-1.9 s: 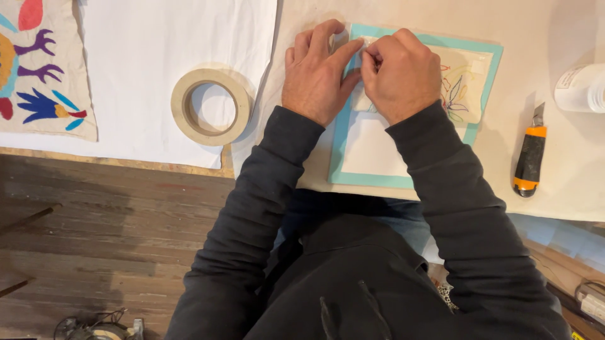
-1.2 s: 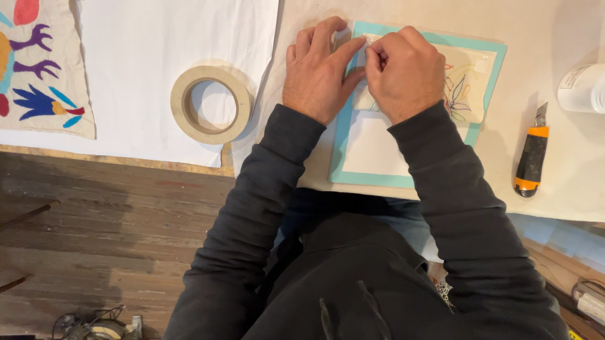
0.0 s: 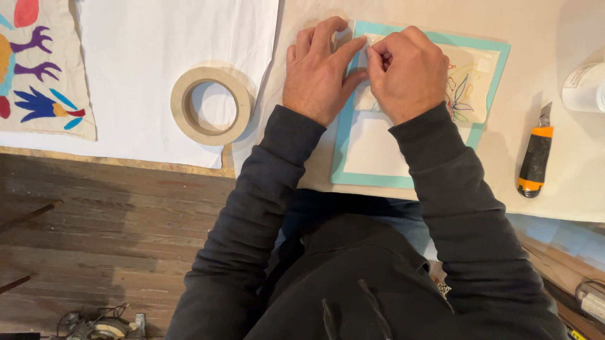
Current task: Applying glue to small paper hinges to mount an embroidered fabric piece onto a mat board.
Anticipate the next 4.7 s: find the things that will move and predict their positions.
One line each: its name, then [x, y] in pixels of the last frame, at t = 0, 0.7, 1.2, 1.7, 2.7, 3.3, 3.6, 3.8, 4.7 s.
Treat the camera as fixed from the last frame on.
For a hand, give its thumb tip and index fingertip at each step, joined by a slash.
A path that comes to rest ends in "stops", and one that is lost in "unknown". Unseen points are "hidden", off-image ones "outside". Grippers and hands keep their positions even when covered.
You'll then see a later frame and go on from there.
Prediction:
left hand: [364, 76]/[361, 39] [362, 130]/[361, 96] stops

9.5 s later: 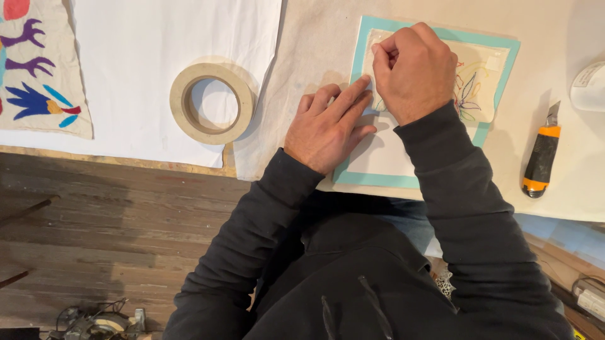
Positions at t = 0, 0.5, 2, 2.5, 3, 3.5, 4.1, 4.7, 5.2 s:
small white tape backing paper: [376, 42] [380, 45] [387, 45] [402, 39] [481, 209] hidden hidden hidden hidden
left hand: [371, 131]/[366, 93] [371, 132]/[367, 94] [373, 131]/[367, 93] [371, 130]/[367, 93] [371, 132]/[369, 96] [397, 139]/[400, 106] [455, 133]/[469, 83] [451, 134]/[465, 77] [449, 142]/[455, 91]
right hand: [380, 50]/[388, 58] [387, 50]/[392, 54] [402, 44]/[403, 44] [410, 44]/[414, 45] [485, 211]/[492, 215] [455, 263]/[455, 265] [482, 73]/[500, 81] [486, 74]/[491, 75] [486, 74]/[488, 75]

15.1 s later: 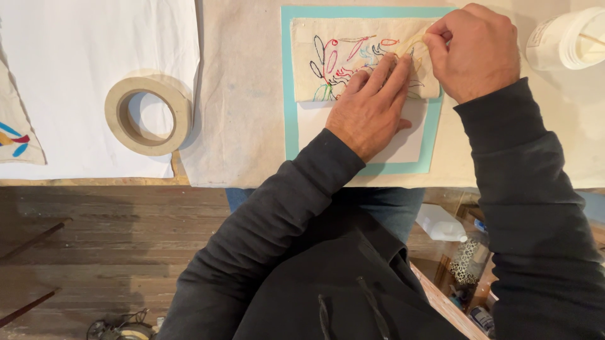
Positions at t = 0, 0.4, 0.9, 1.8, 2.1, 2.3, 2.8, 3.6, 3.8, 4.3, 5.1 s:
right hand: [435, 36]/[441, 39] [434, 36]/[440, 40] [433, 36]/[440, 38] [433, 37]/[440, 40] [436, 35]/[442, 40] [439, 36]/[443, 40] [436, 36]/[441, 43] [442, 40]/[443, 45] [441, 41]/[442, 44] [439, 47]/[443, 51] [443, 43]/[444, 45]

